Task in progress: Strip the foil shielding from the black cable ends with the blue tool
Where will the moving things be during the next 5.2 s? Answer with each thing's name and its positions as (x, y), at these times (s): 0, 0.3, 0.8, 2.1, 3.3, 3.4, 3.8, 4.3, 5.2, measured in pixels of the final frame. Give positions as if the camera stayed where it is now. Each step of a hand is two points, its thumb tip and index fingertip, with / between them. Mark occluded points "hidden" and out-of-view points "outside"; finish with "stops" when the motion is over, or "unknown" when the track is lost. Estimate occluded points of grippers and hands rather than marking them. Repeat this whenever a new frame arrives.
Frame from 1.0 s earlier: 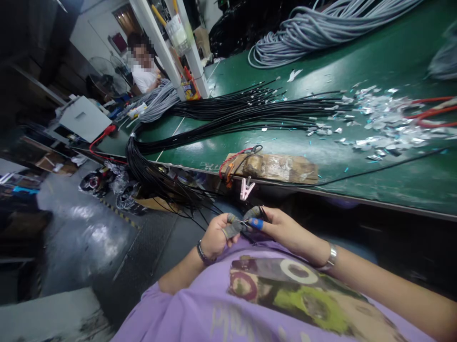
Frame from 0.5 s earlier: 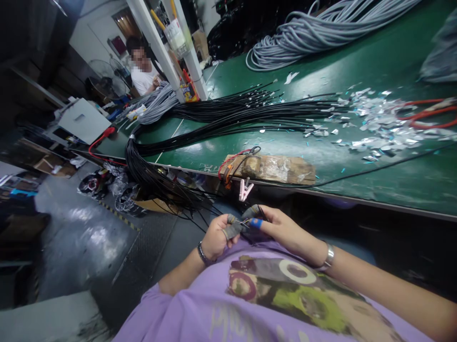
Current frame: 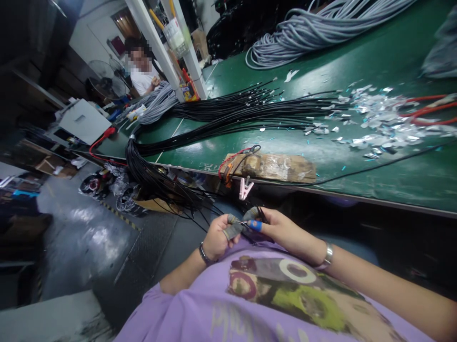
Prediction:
few black cables: (236, 223) (235, 223) (237, 229) (237, 223) (238, 229) (238, 232) (236, 225) stops
left hand: (244, 224)/(236, 229) (242, 224)/(236, 229) (258, 236)/(242, 236) (245, 223)/(238, 230) (251, 239)/(242, 232) (254, 246)/(243, 235) (245, 229)/(237, 228) (247, 228)/(238, 229) (242, 228)/(236, 228)
right hand: (245, 225)/(249, 224) (244, 221)/(249, 223) (240, 228)/(251, 229) (245, 216)/(254, 223) (249, 225)/(257, 228) (250, 228)/(257, 230) (245, 215)/(255, 223) (245, 225)/(250, 225) (243, 222)/(250, 224)

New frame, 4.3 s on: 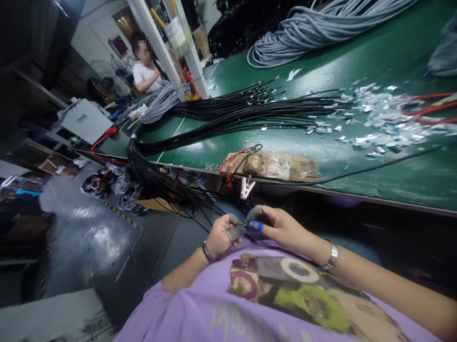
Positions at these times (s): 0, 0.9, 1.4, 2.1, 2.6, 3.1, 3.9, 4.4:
small dark snips: (263, 215) (262, 214) (262, 214) hidden hidden hidden (256, 201) (258, 202)
few black cables: (238, 225) (237, 225) (239, 231) (238, 230) (235, 225) (237, 226) (235, 203) (237, 204)
left hand: (248, 227)/(239, 228) (244, 227)/(237, 227) (252, 238)/(244, 237) (242, 233)/(241, 237) (240, 229)/(235, 229) (245, 239)/(239, 234) (238, 201)/(235, 202) (240, 202)/(236, 204)
right hand: (247, 224)/(252, 224) (244, 221)/(251, 223) (245, 221)/(255, 225) (247, 229)/(260, 232) (259, 230)/(240, 221) (248, 237)/(255, 237) (247, 180)/(242, 192) (249, 181)/(245, 194)

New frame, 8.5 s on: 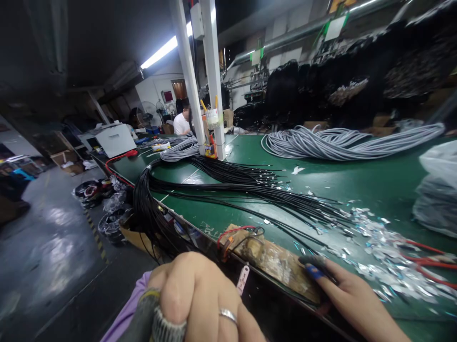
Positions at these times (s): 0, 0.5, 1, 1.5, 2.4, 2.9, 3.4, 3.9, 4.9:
small dark snips: (323, 270) (322, 269) (320, 266) (314, 260) (323, 266) (291, 287) (253, 313) (263, 309) (259, 302)
small bunch of black cables: (236, 206) (236, 206) (236, 206) (234, 199) outside (197, 319) (219, 311) (220, 314) (214, 303)

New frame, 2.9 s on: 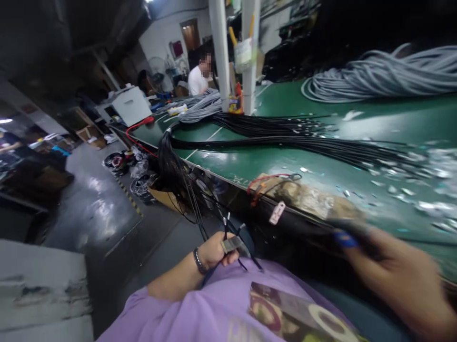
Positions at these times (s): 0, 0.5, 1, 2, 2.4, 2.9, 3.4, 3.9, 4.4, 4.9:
small dark snips: (328, 221) (286, 238) (295, 238) (290, 233) (277, 233) (279, 232) (287, 235) (290, 241) stops
small bunch of black cables: (230, 243) (250, 238) (251, 241) (244, 233) (244, 234) (247, 237) (254, 240) (256, 241) (257, 248) (256, 241)
left hand: (241, 238)/(236, 253) (274, 249)/(256, 250) (269, 237)/(256, 246) (260, 230)/(246, 235) (256, 232)/(242, 234) (261, 233)/(253, 243) (257, 240)/(259, 245) (273, 249)/(255, 255) (260, 248)/(256, 251) (275, 244)/(257, 246)

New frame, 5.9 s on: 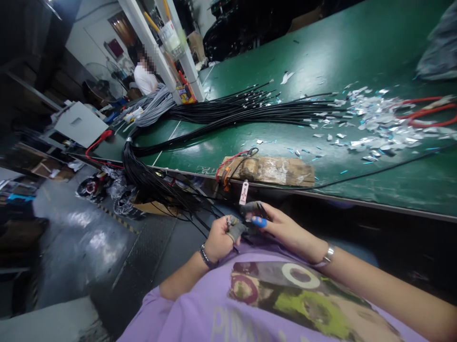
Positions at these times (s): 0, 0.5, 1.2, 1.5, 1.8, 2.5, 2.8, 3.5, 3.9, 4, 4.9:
small dark snips: (262, 212) (264, 214) (258, 222) (269, 220) (268, 221) (266, 225) (265, 222) (259, 210) (260, 220) (260, 220) (254, 218)
left hand: (251, 225)/(239, 233) (251, 225)/(238, 233) (246, 222)/(236, 233) (241, 220)/(234, 231) (245, 220)/(235, 231) (255, 231)/(241, 236) (256, 238)/(243, 241) (243, 222)/(237, 233) (243, 223)/(236, 234) (242, 223)/(236, 235) (238, 218)/(233, 226)
right hand: (248, 216)/(247, 215) (247, 220)/(252, 223) (242, 230)/(251, 230) (260, 219)/(251, 214) (263, 225)/(246, 220) (264, 230)/(251, 226) (260, 229)/(253, 228) (247, 221)/(251, 220) (240, 225)/(246, 225) (241, 225)/(247, 227) (241, 222)/(238, 216)

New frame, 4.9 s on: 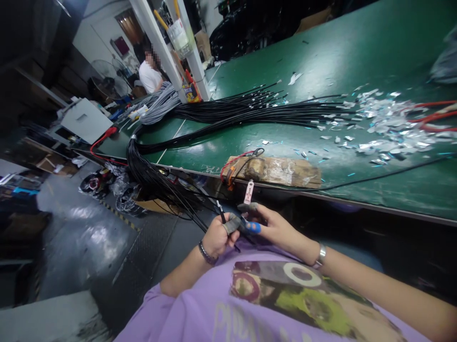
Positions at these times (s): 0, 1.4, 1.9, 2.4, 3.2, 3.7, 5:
small dark snips: (258, 218) (263, 202) (262, 206) (263, 220) (261, 219) (269, 212) (262, 221)
small bunch of black cables: (231, 227) (234, 210) (235, 210) (221, 221) (234, 237) (237, 230) (234, 228)
left hand: (243, 217)/(237, 225) (244, 206)/(245, 208) (245, 208)/(245, 211) (228, 213)/(229, 222) (246, 236)/(244, 249) (251, 224)/(239, 235) (245, 221)/(238, 231)
right hand: (245, 221)/(242, 215) (250, 186)/(252, 199) (251, 186)/(251, 200) (251, 202)/(248, 219) (249, 231)/(252, 232) (250, 218)/(258, 223) (251, 222)/(246, 227)

